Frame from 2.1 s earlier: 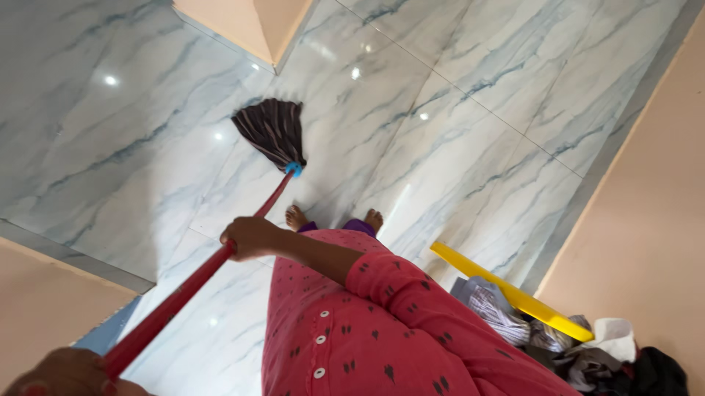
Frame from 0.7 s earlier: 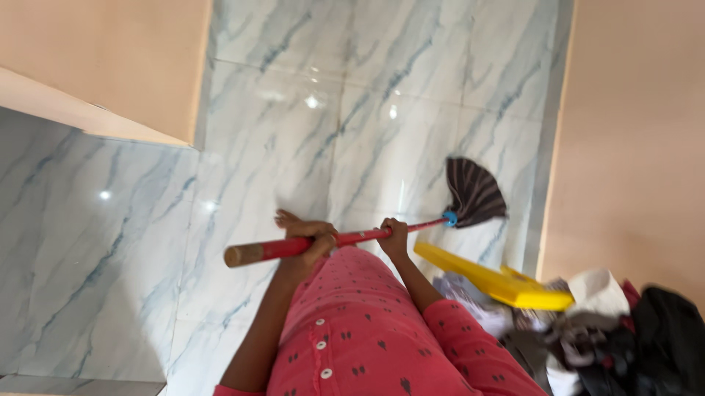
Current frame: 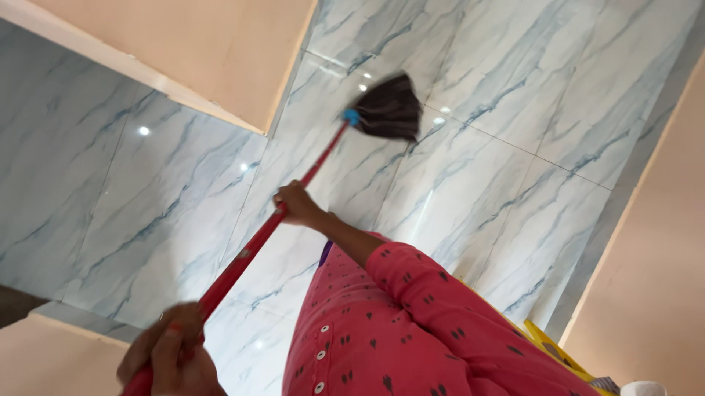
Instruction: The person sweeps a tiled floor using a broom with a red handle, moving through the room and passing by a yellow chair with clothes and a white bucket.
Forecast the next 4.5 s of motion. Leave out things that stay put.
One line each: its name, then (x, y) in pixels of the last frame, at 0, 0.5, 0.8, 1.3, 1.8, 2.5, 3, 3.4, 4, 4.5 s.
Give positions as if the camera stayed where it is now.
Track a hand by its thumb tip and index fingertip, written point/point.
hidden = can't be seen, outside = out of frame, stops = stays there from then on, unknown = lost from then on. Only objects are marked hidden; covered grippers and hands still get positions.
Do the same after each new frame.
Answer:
red-handled mop with dark striped head: (308, 176) (293, 194) (383, 146) (535, 139) (570, 195) (466, 124) (340, 137) (405, 131) (613, 198) (627, 227)
left hand: (171, 312)/(177, 303) (121, 334)/(134, 341) (234, 246)/(249, 264) (504, 98)/(506, 105) (605, 140)/(600, 147) (448, 121)/(458, 119) (171, 242)/(185, 240) (228, 180)/(234, 176) (611, 91)/(606, 98) outside
right hand: (279, 213)/(284, 211) (267, 239)/(263, 235) (339, 188)/(334, 182) (496, 152)/(505, 153) (526, 204)/(530, 211) (447, 129)/(451, 130) (302, 180)/(301, 173) (362, 156)/(360, 151) (532, 180)/(543, 181) (569, 218)/(565, 231)

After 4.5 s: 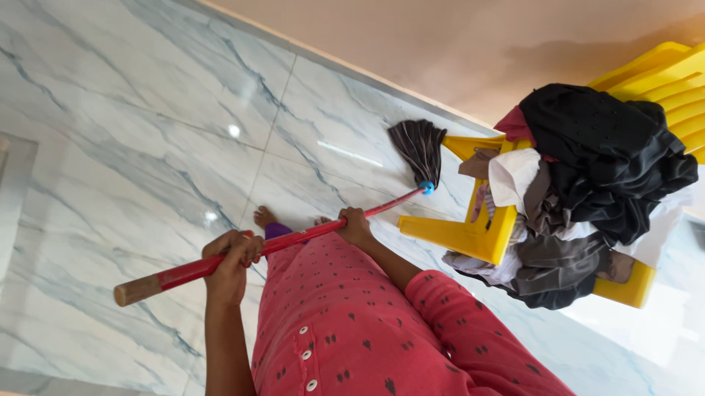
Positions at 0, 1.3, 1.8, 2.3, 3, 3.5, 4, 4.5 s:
red-handled mop with dark striped head: (331, 227) (102, 164) (261, 177) (332, 194) (134, 184) (83, 199) (214, 241) (315, 266)
left hand: (248, 240)/(239, 261) outside outside (230, 173)/(265, 166) outside outside (16, 275)/(40, 289) (257, 300)/(243, 310)
right hand: (327, 225)/(341, 224) (73, 214)/(72, 205) (221, 198)/(222, 191) (332, 196)/(341, 196) (161, 184)/(181, 183) (61, 244)/(78, 234) (229, 242)/(237, 236) (322, 244)/(338, 247)

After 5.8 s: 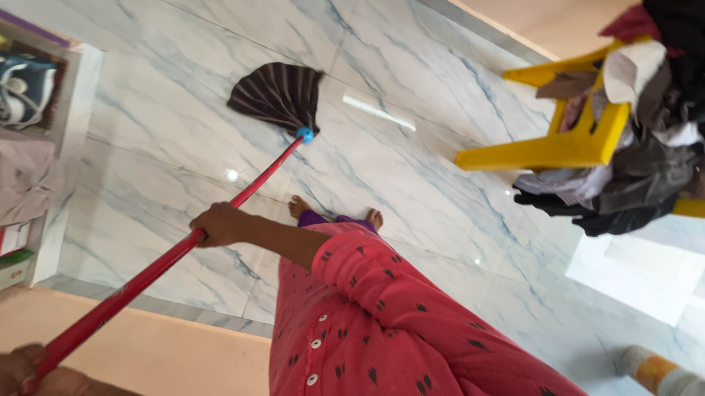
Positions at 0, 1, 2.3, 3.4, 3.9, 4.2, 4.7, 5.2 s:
red-handled mop with dark striped head: (240, 198) (413, 266) (338, 299) (380, 338) (290, 367) (316, 338) (464, 321) (523, 338)
left hand: outside/(13, 393) (404, 270)/(394, 297) outside outside outside unknown
right hand: (201, 244)/(208, 236) (388, 264)/(399, 263) (306, 318)/(312, 312) (371, 293)/(374, 292) (265, 387)/(269, 379) (294, 381)/(296, 378) (411, 325)/(414, 318) (492, 312)/(497, 309)

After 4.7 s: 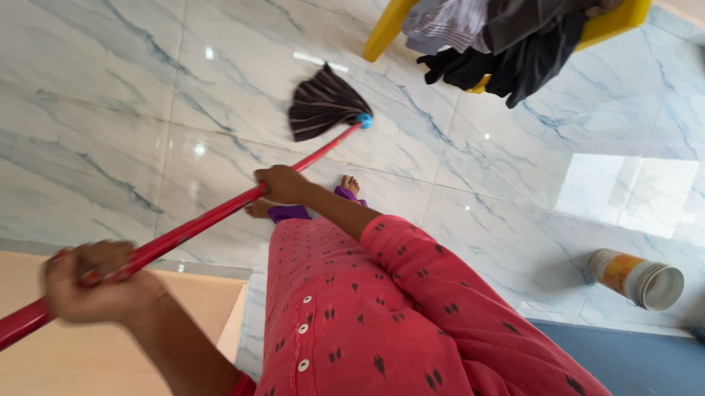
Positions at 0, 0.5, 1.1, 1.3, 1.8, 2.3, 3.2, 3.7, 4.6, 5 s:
red-handled mop with dark striped head: (300, 166) (390, 189) (306, 249) (277, 250) (313, 310) (397, 284) (302, 388) (346, 328) (438, 269) (424, 342)
left hand: (58, 263)/(77, 270) (339, 187)/(331, 211) (233, 374)/(242, 386) outside outside (364, 341)/(366, 360) outside outside (456, 376)/(454, 375) outside
right hand: (264, 196)/(266, 187) (386, 189)/(390, 184) (306, 234)/(307, 229) (271, 276)/(271, 272) (301, 323)/(301, 318) (397, 256)/(401, 251) (298, 335)/(294, 333) (339, 330)/(335, 329) (418, 234)/(421, 233) (395, 295)/(397, 296)

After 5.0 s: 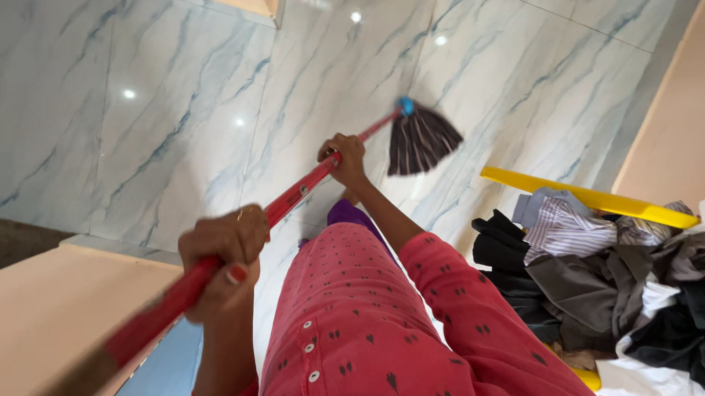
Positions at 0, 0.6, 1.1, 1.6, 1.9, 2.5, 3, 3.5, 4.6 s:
red-handled mop with dark striped head: (322, 171) (238, 283) (278, 274) (366, 253) (396, 277) (264, 305) (218, 310) (343, 286) (361, 367)
left hand: (241, 279)/(231, 275) outside outside (265, 307)/(272, 325) (323, 306)/(320, 329) outside outside outside outside
right hand: (321, 162)/(323, 162) (223, 290)/(223, 291) (254, 285)/(250, 283) (363, 232)/(363, 227) (388, 254)/(391, 252) (275, 268)/(277, 265) (202, 343)/(193, 345) (304, 290)/(300, 286) (356, 320)/(358, 320)

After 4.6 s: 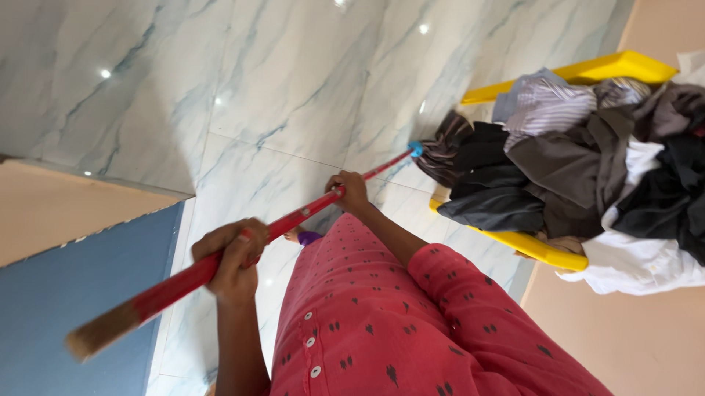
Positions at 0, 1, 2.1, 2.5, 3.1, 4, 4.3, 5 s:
red-handled mop with dark striped head: (327, 199) (231, 265) (369, 260) (259, 305) (165, 355) (356, 335) (341, 365) outside
left hand: (244, 237)/(238, 263) outside (310, 304)/(308, 325) outside outside outside outside outside
right hand: (328, 194)/(329, 191) (216, 282)/(211, 282) (371, 238)/(372, 236) (263, 270)/(273, 265) (171, 372)/(175, 364) (344, 305)/(352, 300) (330, 317)/(344, 318) (172, 372)/(187, 362)

